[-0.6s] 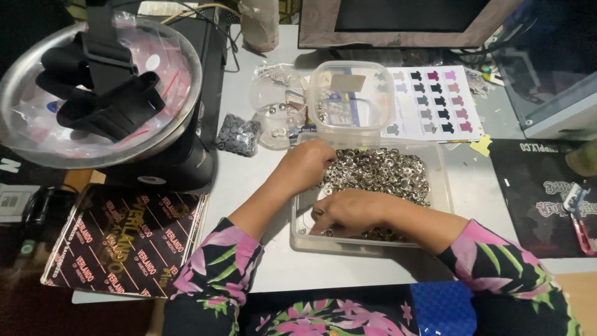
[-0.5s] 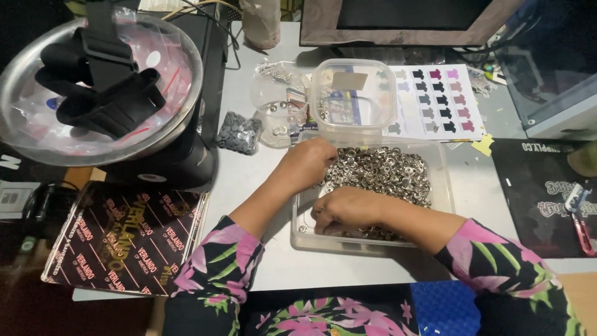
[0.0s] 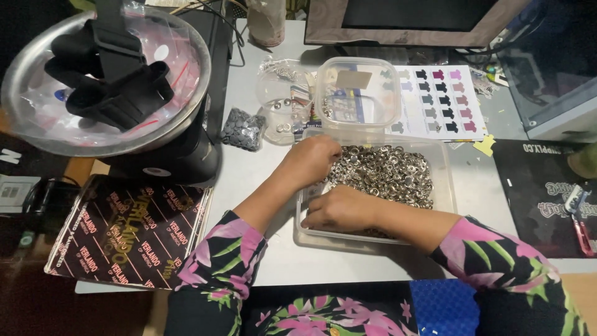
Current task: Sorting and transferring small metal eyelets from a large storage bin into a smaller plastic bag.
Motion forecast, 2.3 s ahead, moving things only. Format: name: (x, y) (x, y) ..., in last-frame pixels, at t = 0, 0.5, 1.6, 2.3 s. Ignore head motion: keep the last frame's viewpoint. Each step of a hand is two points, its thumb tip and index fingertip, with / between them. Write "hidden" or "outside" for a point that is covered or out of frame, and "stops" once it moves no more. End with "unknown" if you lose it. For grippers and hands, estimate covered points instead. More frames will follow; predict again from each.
left hand: (333, 157)/(338, 157) (335, 159)/(338, 158) (340, 147)/(343, 146) (363, 196)/(376, 179)
right hand: (312, 228)/(313, 226) (324, 205)/(326, 201) (366, 140)/(359, 140) (384, 116)/(377, 117)

